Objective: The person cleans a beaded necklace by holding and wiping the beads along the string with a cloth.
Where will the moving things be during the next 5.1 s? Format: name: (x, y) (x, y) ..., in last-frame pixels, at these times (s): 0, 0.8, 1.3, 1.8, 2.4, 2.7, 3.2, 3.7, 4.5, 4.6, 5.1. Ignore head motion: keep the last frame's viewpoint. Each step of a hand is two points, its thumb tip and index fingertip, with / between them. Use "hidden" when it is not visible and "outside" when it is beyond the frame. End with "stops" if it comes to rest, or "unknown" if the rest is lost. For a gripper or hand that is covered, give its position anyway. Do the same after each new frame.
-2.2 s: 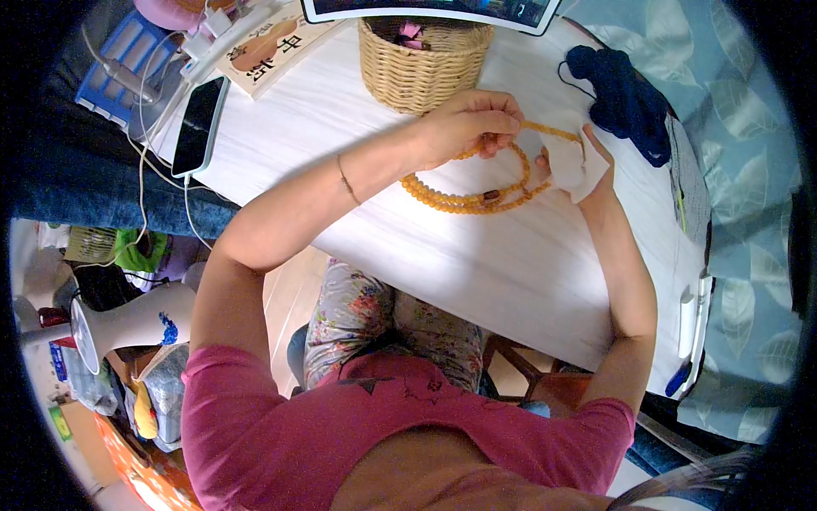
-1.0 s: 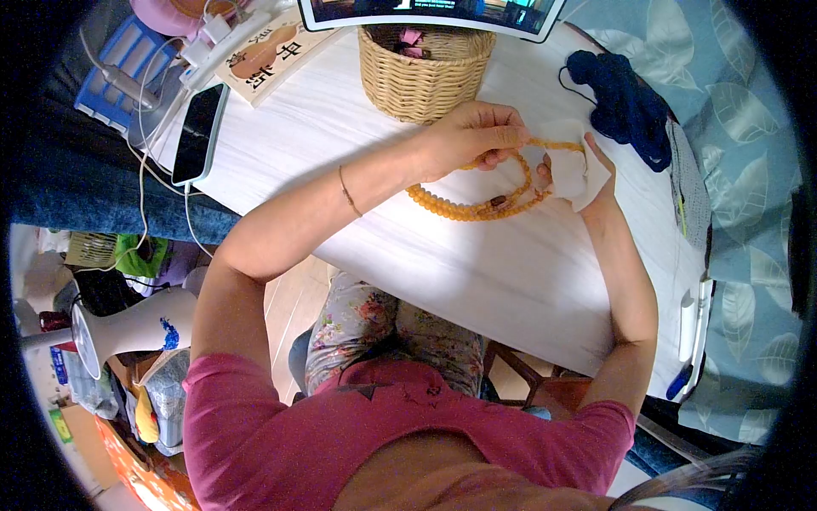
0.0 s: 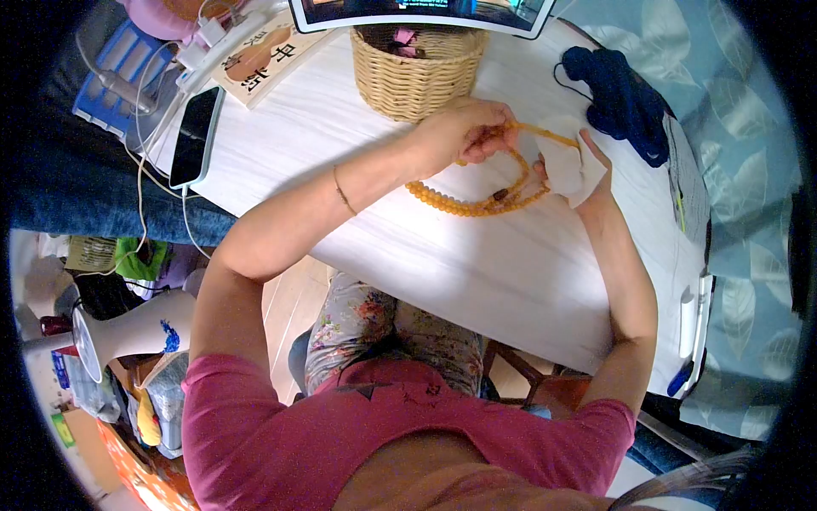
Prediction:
amber beaded necklace: (492, 199) (523, 188) (513, 199) (513, 190) (515, 188) (519, 194) (524, 190) (522, 179) (527, 187) (524, 195) (515, 192)
white cleaning cloth: (571, 164) (622, 147) (552, 161) (561, 149) (567, 143) (567, 146) (564, 154) (556, 160) (554, 175) (558, 184) (558, 177)
left hand: (504, 119)/(505, 140) (501, 104)/(511, 117) (505, 92)/(504, 107) (489, 105)/(498, 121) (493, 118)/(498, 129) (506, 117)/(501, 134) (503, 119)/(498, 131) (492, 118)/(491, 128) (509, 132)/(503, 150) (511, 128)/(506, 145) (509, 138)/(510, 149)
right hand: (586, 127)/(552, 127) (632, 151)/(604, 132) (572, 129)/(543, 134) (584, 121)/(549, 124) (586, 116)/(550, 116) (587, 119)/(548, 121) (583, 123)/(555, 127) (568, 135)/(546, 138) (567, 161)/(561, 157) (569, 165)/(566, 158) (576, 154)/(552, 146)

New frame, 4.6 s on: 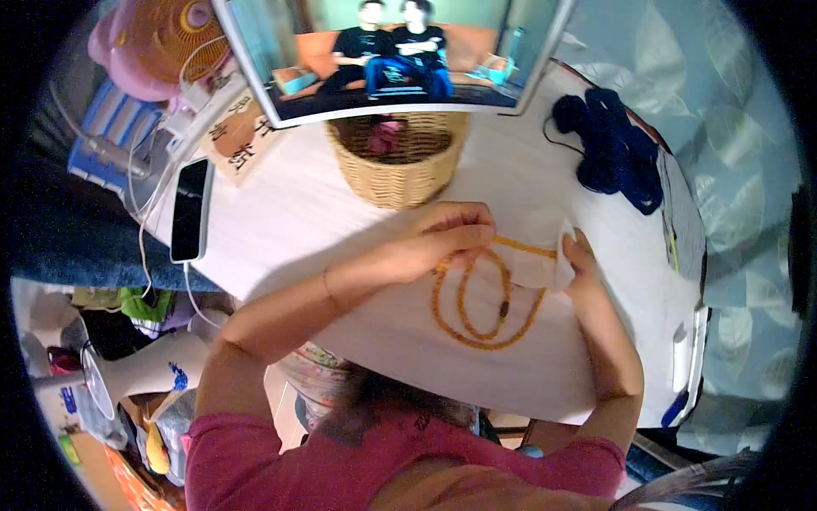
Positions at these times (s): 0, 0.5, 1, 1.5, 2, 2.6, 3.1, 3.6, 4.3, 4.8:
amber beaded necklace: (506, 281) (495, 285) (477, 251) (498, 269) (487, 263) (483, 267) (488, 267) (481, 267) (475, 254) (471, 256)
white cleaning cloth: (544, 254) (540, 258) (530, 269) (533, 234) (527, 233) (532, 235) (531, 244) (532, 234) (542, 222) (538, 228)
left hand: (488, 234)/(484, 250) (487, 244)/(487, 252) (477, 241)/(476, 242) (484, 223)/(484, 234) (480, 210)/(467, 230) (475, 221)/(479, 224) (481, 223)/(477, 234) (483, 231)/(480, 244) (480, 216)/(475, 231) (479, 213)/(483, 226)
right hand: (555, 236)/(554, 223) (559, 237)/(537, 222) (535, 267)/(530, 247) (547, 217)/(536, 211) (551, 208)/(533, 211) (556, 212)/(534, 215) (529, 235)/(516, 235) (543, 229)/(529, 213) (570, 202)/(546, 201) (571, 210)/(545, 209)

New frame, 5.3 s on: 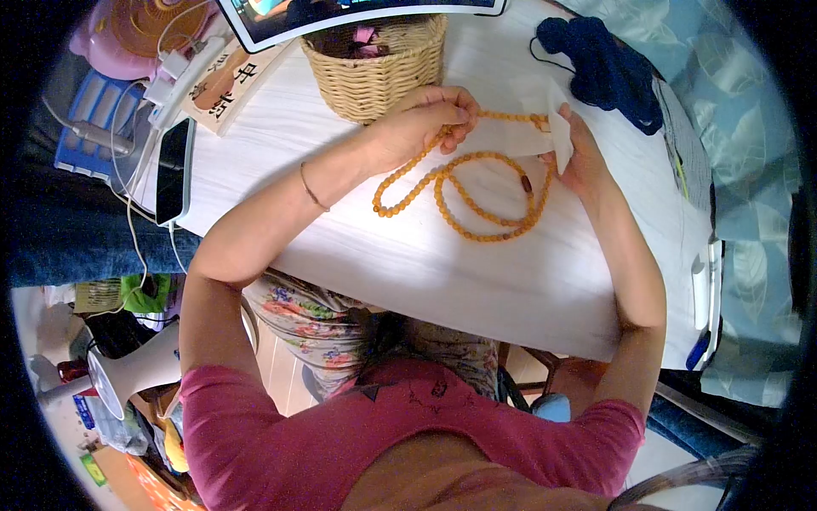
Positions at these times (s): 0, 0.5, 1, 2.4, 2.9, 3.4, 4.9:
amber beaded necklace: (470, 156) (471, 157) (470, 158) (487, 198) (485, 198) (485, 198) (607, 251)
white cleaning cloth: (539, 128) (537, 125) (537, 131) (537, 176) (525, 175) (525, 175) (612, 127)
left hand: (474, 105)/(473, 120) (476, 117)/(480, 128) (478, 121)/(482, 133) (484, 140)/(482, 146) (494, 144)/(488, 150) (486, 142)/(480, 151) (713, 86)/(704, 80)
right hand: (566, 104)/(542, 108) (563, 103)/(533, 108) (556, 110)/(533, 107) (551, 151)/(526, 151) (550, 150)/(524, 153) (550, 146)/(521, 149) (650, 109)/(625, 92)

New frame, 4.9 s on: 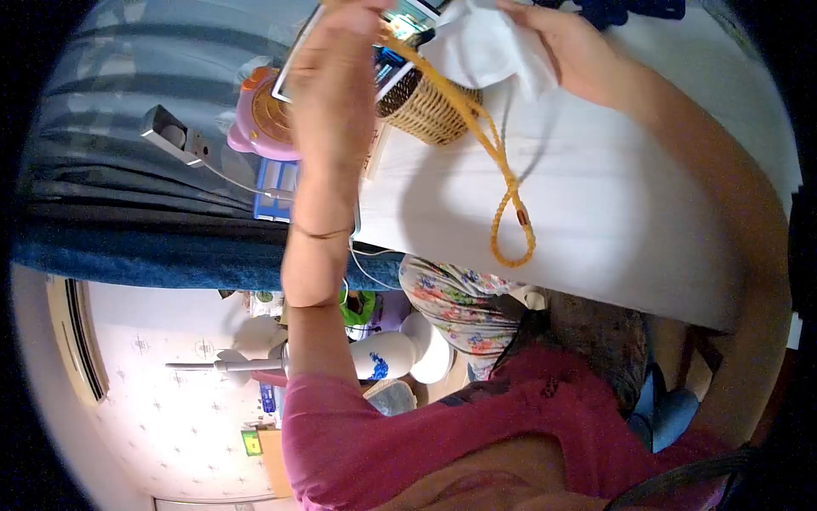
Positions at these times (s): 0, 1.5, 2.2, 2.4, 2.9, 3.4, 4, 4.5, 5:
amber beaded necklace: (492, 147) (449, 118) (416, 129) (372, 115) (440, 113) (495, 153) (427, 176) (409, 157) (480, 175)
white cleaning cloth: (492, 49) (491, 39) (473, 73) (492, 110) (495, 79) (466, 60) (496, 76) (576, 100) (503, 61)
left hand: (344, 28)/(369, 7) (215, 23)/outside (205, 50)/outside (113, 88)/(120, 64) (136, 46)/(144, 15) (414, 32)/(433, 14) (143, 94)/(155, 68) (224, 122)/(240, 85) (413, 104)/(418, 83)
right hand: (503, 2)/(470, 20) (500, 13)/(481, 34) (466, 82)/(480, 89) (485, 110)/(498, 114) (502, 82)/(503, 92) (452, 49)/(442, 70) (512, 99)/(504, 91) (571, 88)/(583, 96) (542, 68)/(528, 50)

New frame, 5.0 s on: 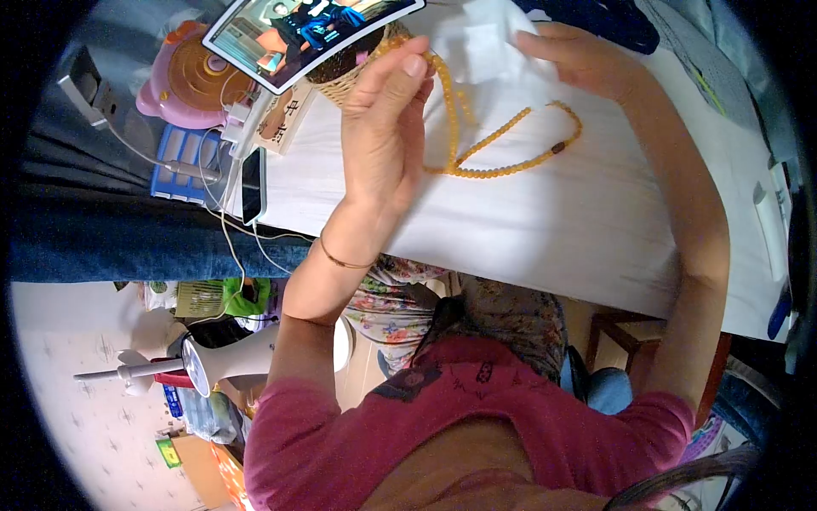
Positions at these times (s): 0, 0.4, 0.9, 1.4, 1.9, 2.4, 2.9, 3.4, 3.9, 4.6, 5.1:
amber beaded necklace: (466, 156) (468, 162) (468, 171) (484, 175) (416, 164) (372, 151) (441, 175) (444, 174) (436, 175) stops
white cleaning cloth: (488, 49) (454, 82) (466, 93) (488, 90) (526, 97) (530, 58) (495, 62) (499, 61) (505, 105) (508, 66) (494, 56)
left hand: (410, 64)/(418, 44) (407, 68)/(407, 47) (421, 153)/(425, 127) (444, 129)/(457, 125) (313, 44)/(330, 64) (175, 57)/(183, 29) (407, 61)/(432, 89) (404, 60)/(418, 69) (414, 74)/(411, 102) (413, 83)/(407, 106) (408, 89)/(415, 102)
right hand: (529, 66)/(514, 45) (449, 68)/(439, 93) (479, 83)/(463, 77) (513, 70)/(498, 72) (530, 59)/(515, 62) (505, 37)/(469, 38) (505, 46)/(505, 55) (505, 68)/(492, 59) (510, 91)/(499, 90) (510, 61)/(502, 53) (492, 28)/(483, 36)

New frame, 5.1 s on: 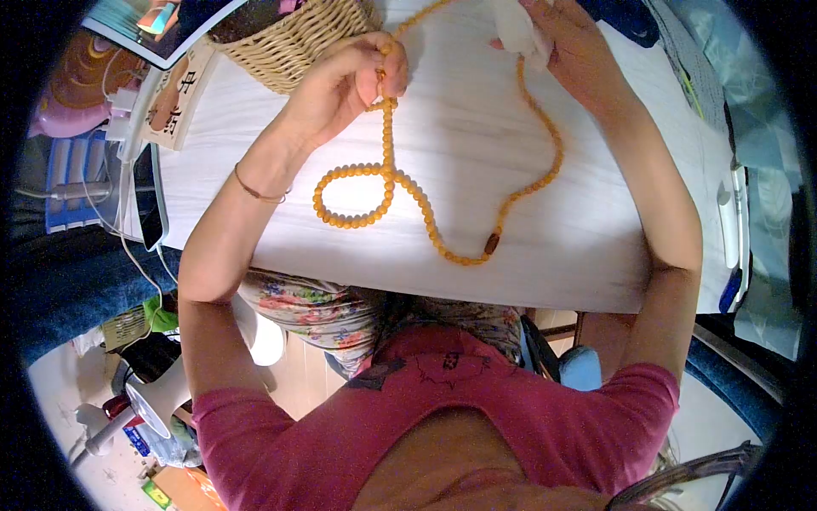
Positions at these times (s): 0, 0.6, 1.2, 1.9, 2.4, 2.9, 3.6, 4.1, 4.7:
white cleaning cloth: (517, 26) (502, 48) (508, 54) (512, 56) (508, 59) (499, 61) stops
left hand: (379, 51)/(389, 72) (383, 48)/(377, 71) (379, 50)/(397, 61) (368, 65)/(384, 79) (380, 52)/(387, 79) (394, 90)/(403, 109) (390, 77)/(404, 105) (378, 48)/(368, 80) (388, 53)/(388, 76)
right hand: outside (508, 53)/(487, 35) (516, 71)/(504, 28) (532, 32)/(496, 18) (525, 40)/(497, 30) (511, 56)/(481, 46) (518, 53)/(480, 45) (510, 52)/(481, 36) (512, 54)/(480, 39)

